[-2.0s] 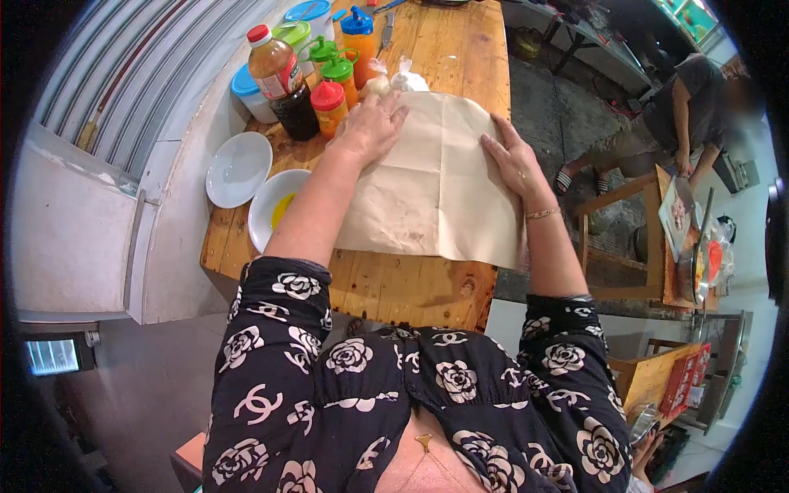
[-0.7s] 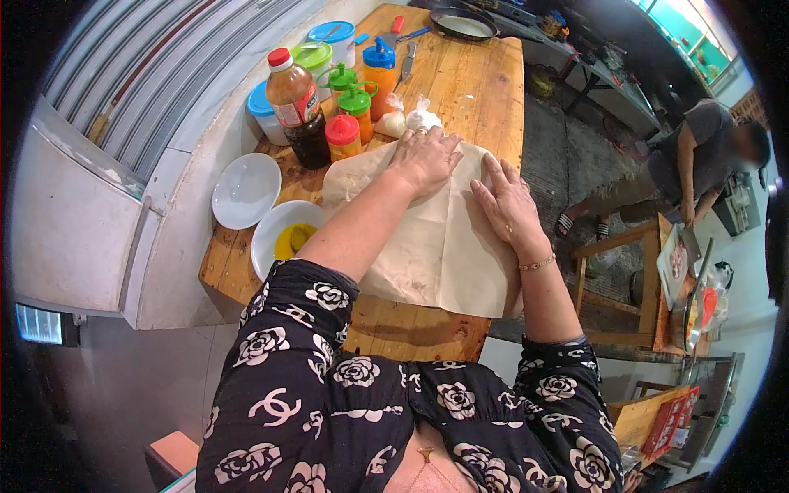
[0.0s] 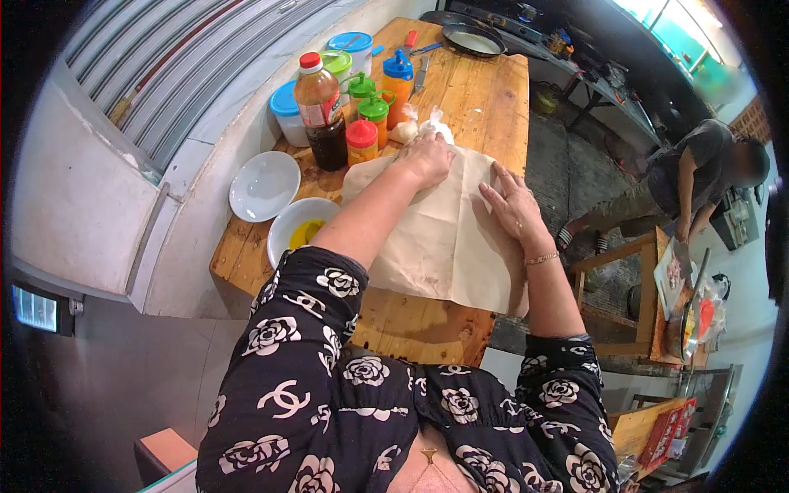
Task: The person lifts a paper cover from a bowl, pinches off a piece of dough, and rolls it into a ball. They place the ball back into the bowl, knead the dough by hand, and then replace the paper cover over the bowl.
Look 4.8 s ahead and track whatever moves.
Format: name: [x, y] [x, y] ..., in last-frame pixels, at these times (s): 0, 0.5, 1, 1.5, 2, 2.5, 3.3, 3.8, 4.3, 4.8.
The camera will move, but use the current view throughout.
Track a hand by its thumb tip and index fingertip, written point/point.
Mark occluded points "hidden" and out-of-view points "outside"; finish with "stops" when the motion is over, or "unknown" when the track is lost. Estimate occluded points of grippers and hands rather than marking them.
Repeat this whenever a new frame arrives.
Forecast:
empty white bowl: [264, 186] [264, 186] [264, 186] [264, 186] [263, 187] [249, 199] [206, 302] [203, 330] [206, 340] [272, 338]
white bowl of yellow oil with spoon: [304, 233] [304, 233] [304, 233] [304, 233] [299, 246] [306, 246] [283, 240] [270, 201] stops
left hand: [451, 151]/[438, 137] [371, 183]/[362, 146] [303, 311]/[303, 289] [255, 277]/[261, 269] [242, 211]/[249, 208] [235, 223]/[240, 211] [192, 326]/[195, 311] [185, 351]/[189, 335] [188, 351]/[193, 338] [278, 412]/[267, 362]
right hand: [483, 188]/[498, 166] [539, 227]/[565, 202] [487, 338]/[518, 321] [380, 350]/[384, 341] [335, 277]/[328, 275] [334, 272]/[328, 269] [307, 262]/[303, 263] [274, 224]/[283, 216] [231, 347]/[235, 322] [298, 336]/[298, 325]

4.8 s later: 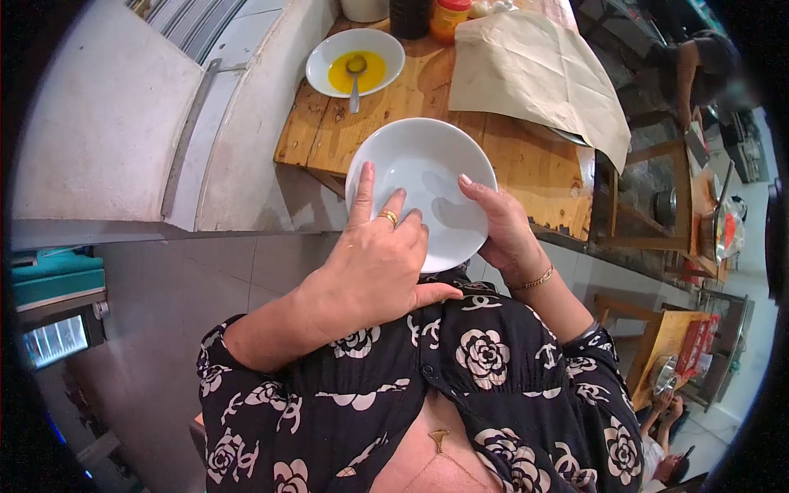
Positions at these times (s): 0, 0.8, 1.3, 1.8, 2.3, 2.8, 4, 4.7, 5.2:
brown paper cover: [540, 79] [540, 79] [540, 79] [540, 79] [540, 79] [540, 79] [503, 108] [514, 108] [507, 122]
empty white bowl: [422, 192] [482, 180] [656, 118] [603, 4] outside stops
left hand: [444, 295]/[414, 230] [451, 216]/[500, 174] [471, 118]/[438, 76] [462, 132]/[434, 107] [461, 133]/[433, 103] [460, 129]/[428, 108] [491, 137]/[486, 130] [479, 117]/[481, 117] [441, 75]/[444, 80]
right hand: [465, 177]/[443, 175] [508, 166]/[481, 160] [663, 118]/[638, 105] [613, 5]/[604, 10] outside outside/[544, 8] [553, 44]/[551, 55] [585, 70]/[575, 81] [600, 132]/[582, 132]

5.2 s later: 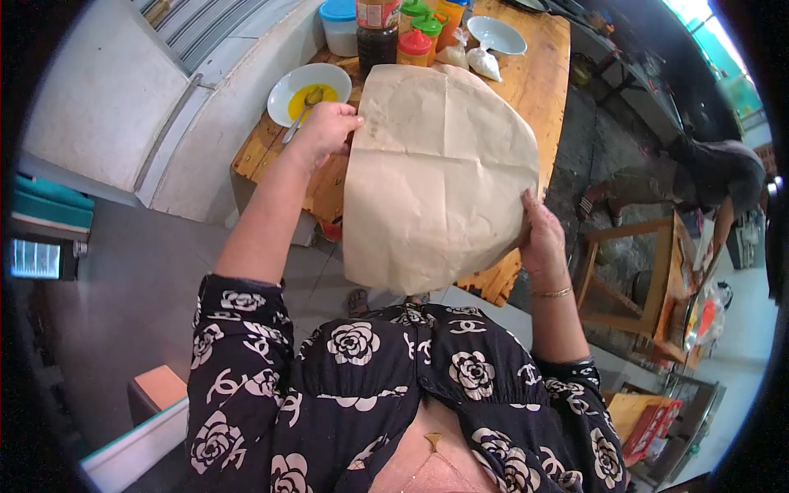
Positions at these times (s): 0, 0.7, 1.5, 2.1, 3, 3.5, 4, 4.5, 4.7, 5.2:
brown paper cover: [439, 173] [408, 173] [414, 174] [413, 170] [424, 184] [426, 188] [420, 179] stops
left hand: [362, 119]/[368, 124] [337, 105]/[338, 112] [404, 88]/[401, 68] [432, 65]/[427, 64] [436, 74]/[414, 80] [438, 77]/[414, 80] [436, 71]/[422, 89] [427, 69]/[406, 79] [429, 67]/[412, 81] [431, 67]/[400, 78]
right hand: [528, 193]/[511, 192] [494, 205]/[476, 208] [486, 125]/[499, 112] [451, 69]/[453, 73] [486, 105]/[487, 123] [497, 120]/[492, 135] [496, 118]/[492, 132] [490, 123]/[493, 119] stops

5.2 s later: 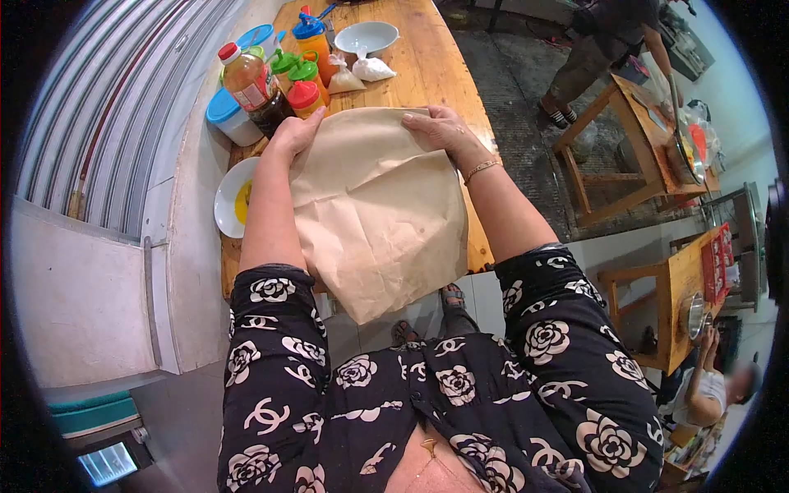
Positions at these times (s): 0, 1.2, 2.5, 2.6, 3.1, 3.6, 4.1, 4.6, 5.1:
brown paper cover: [377, 205] [365, 208] [360, 237] [354, 245] [351, 235] [356, 227] [357, 225] [359, 224] [370, 221]
left hand: [323, 108]/[306, 134] [269, 153]/[269, 168] [314, 299]/[258, 242] [318, 311]/[260, 256] [330, 294]/[328, 273] [321, 283]/[324, 270] [330, 284]/[324, 269] [307, 257]/[302, 254] [313, 253]/[300, 232]
right hand: [405, 118]/[401, 118] [401, 122]/[400, 125] [467, 256]/[458, 207] [459, 270]/[435, 232] [447, 247]/[430, 238] [434, 246]/[434, 247] [431, 240]/[436, 244] [434, 240]/[437, 245] [449, 258]/[439, 233]

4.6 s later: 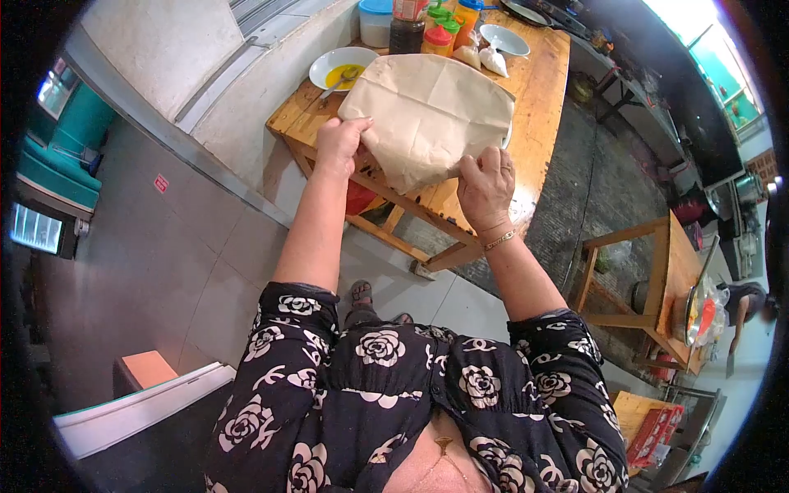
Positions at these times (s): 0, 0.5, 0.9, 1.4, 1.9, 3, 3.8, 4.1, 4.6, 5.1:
left hand: [371, 117]/[366, 116] [375, 120]/[373, 108] [372, 122]/[375, 111] [375, 126]/[383, 117] [376, 124]/[383, 115] [359, 105]/[369, 116] [342, 118]/[344, 148] [358, 106]/[369, 141] [353, 104]/[356, 119] [325, 81]/[317, 81]
right hand: [468, 169]/[469, 172] [471, 189]/[479, 157] [456, 214]/[442, 223] [474, 160]/[466, 164] [478, 156]/[478, 151] [502, 161]/[494, 171] [431, 196]/[417, 195] [442, 191]/[437, 196] [469, 185]/[463, 182] [486, 222]/[469, 218]

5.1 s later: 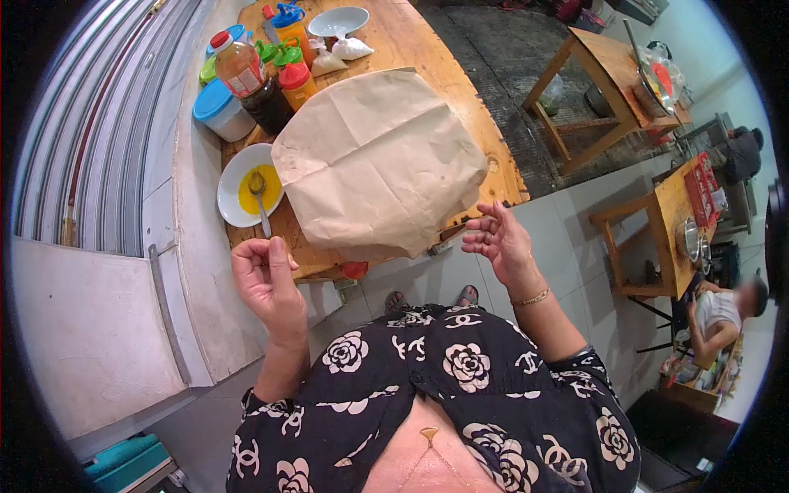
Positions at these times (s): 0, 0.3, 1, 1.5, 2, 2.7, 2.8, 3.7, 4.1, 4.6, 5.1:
left hand: [276, 242]/[269, 248] [202, 438]/[206, 368] unknown
right hand: [499, 203]/[479, 209] [453, 261]/[450, 267] [508, 300]/[503, 301] [535, 251]/[519, 250] [473, 207]/[469, 181] [496, 167]/[477, 177] [492, 166]/[477, 173] [469, 168]/[465, 154] [473, 156]/[469, 147] [464, 165]/[458, 146] [462, 159]/[450, 145]

